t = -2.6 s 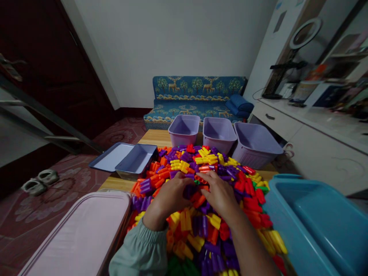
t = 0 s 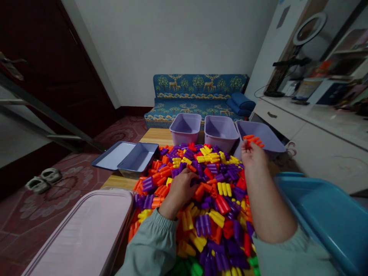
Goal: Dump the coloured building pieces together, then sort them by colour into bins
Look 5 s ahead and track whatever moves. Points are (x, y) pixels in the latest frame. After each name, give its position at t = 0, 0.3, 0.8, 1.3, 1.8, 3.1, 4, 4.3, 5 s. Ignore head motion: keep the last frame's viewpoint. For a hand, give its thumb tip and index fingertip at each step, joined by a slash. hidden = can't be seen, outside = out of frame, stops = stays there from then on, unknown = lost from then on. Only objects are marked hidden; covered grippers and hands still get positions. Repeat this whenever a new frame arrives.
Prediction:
bunch of yellow building pieces: (208, 158) (208, 158) (204, 161) (201, 169) (203, 172) (210, 176) (208, 172) (222, 141) hidden
left hand: (196, 185)/(200, 180) (197, 186)/(200, 180) (196, 179)/(198, 177) (191, 177)/(198, 164) (191, 178)/(197, 173) (187, 171)/(189, 163) (192, 177)/(196, 173) (193, 179)/(197, 176) (186, 168)/(192, 166)
right hand: (248, 142)/(254, 142) (246, 141)/(250, 139) (209, 166)/(204, 158) (208, 177)/(199, 168) (208, 170)/(207, 165) (206, 178)/(205, 173) (206, 167)/(206, 169) (225, 132)/(224, 140) (216, 151)/(216, 148)

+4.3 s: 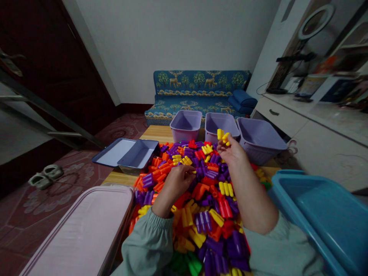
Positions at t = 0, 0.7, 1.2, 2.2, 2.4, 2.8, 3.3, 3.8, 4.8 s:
bunch of purple building pieces: hidden hidden hidden hidden hidden hidden (210, 172) (200, 165) (181, 142)
left hand: (194, 176)/(197, 172) (187, 164)/(192, 162) (185, 167)/(184, 163) (189, 160)/(192, 153) (186, 158)/(186, 158) (186, 163)/(185, 151) (189, 167)/(194, 158) (204, 171)/(200, 160) (181, 138)/(180, 133)
right hand: (226, 129)/(226, 137) (217, 148)/(217, 145) (209, 173)/(207, 167) (207, 173)/(206, 165) (206, 172)/(206, 165) (217, 174)/(207, 166) (215, 174)/(212, 171) (202, 171)/(202, 164) (208, 169)/(206, 165)

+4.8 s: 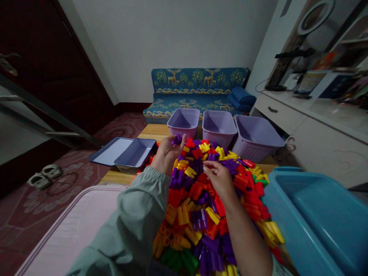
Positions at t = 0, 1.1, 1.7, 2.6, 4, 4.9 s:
left hand: (177, 136)/(176, 131) (183, 137)/(183, 132) (179, 169)/(181, 159) (177, 191)/(185, 181) (186, 161)/(186, 165) (185, 158)/(188, 155)
right hand: (204, 167)/(203, 163) (203, 169)/(201, 165) (198, 175)/(195, 168) (202, 161)/(193, 149) (203, 165)/(202, 163) (206, 163)/(208, 160)

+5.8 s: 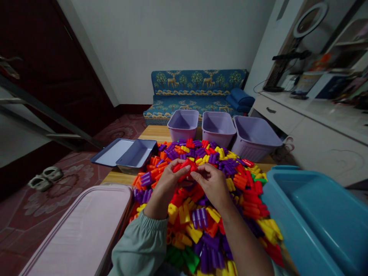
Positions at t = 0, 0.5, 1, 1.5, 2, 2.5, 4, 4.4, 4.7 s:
bunch of red building pieces: (185, 167) (137, 157) (143, 155) stops
bunch of yellow building pieces: hidden hidden hidden (186, 166) (181, 157) (180, 166) (197, 165) (197, 168) (195, 171)
left hand: (192, 166)/(185, 164) (132, 152)/(132, 152) (138, 149)/(131, 142) (189, 173)/(190, 163) (181, 160)/(178, 156) (178, 157)/(183, 157) (195, 172)/(192, 158) (198, 171)/(196, 158) (203, 175)/(198, 161)
right hand: (193, 171)/(194, 174) (195, 169)/(194, 173) (196, 168)/(195, 172) (210, 166)/(209, 167) (217, 170)/(214, 165) (227, 185)/(218, 175) (209, 171)/(207, 160) (204, 170)/(199, 160) (201, 177)/(194, 161)

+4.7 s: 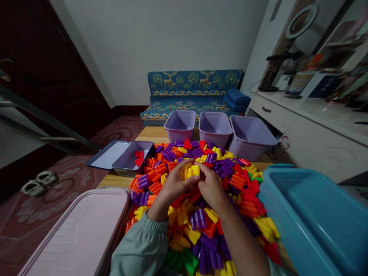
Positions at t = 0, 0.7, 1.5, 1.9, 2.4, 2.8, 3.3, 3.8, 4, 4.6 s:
left hand: (199, 176)/(195, 161) (179, 187)/(184, 182) (195, 176)/(193, 156) (190, 177)/(182, 163) (202, 178)/(189, 152) (188, 173)/(183, 157) (197, 183)/(187, 160) (191, 173)/(183, 149) (172, 168)/(171, 162) (200, 182)/(193, 161)
right hand: (198, 177)/(191, 162) (209, 198)/(205, 193) (200, 170)/(205, 152) (211, 170)/(220, 164) (192, 176)/(201, 155) (222, 163)/(226, 157) (203, 174)/(209, 161) (201, 169)/(201, 154) (215, 169)/(215, 163) (203, 178)/(202, 163)

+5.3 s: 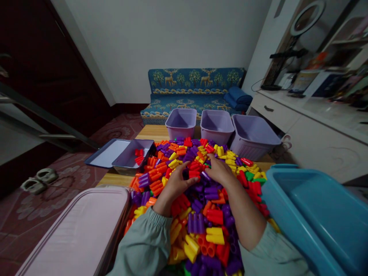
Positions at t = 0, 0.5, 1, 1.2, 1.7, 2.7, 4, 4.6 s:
bunch of green building pieces: hidden (203, 168) (197, 166) (196, 166) (209, 166) (201, 175) (208, 169) (201, 167)
left hand: (199, 178)/(191, 162) (199, 179)/(191, 160) (196, 175)/(197, 161) (194, 175)/(194, 162) (171, 173)/(172, 163) (172, 178)/(176, 167) (195, 165)/(192, 162) (198, 168)/(194, 163)
right hand: (207, 168)/(207, 157) (201, 174)/(199, 164) (195, 171)/(195, 166) (196, 171)/(196, 170) (204, 171)/(205, 166) (199, 180)/(198, 175) (203, 172)/(204, 169) (196, 171)/(195, 162)

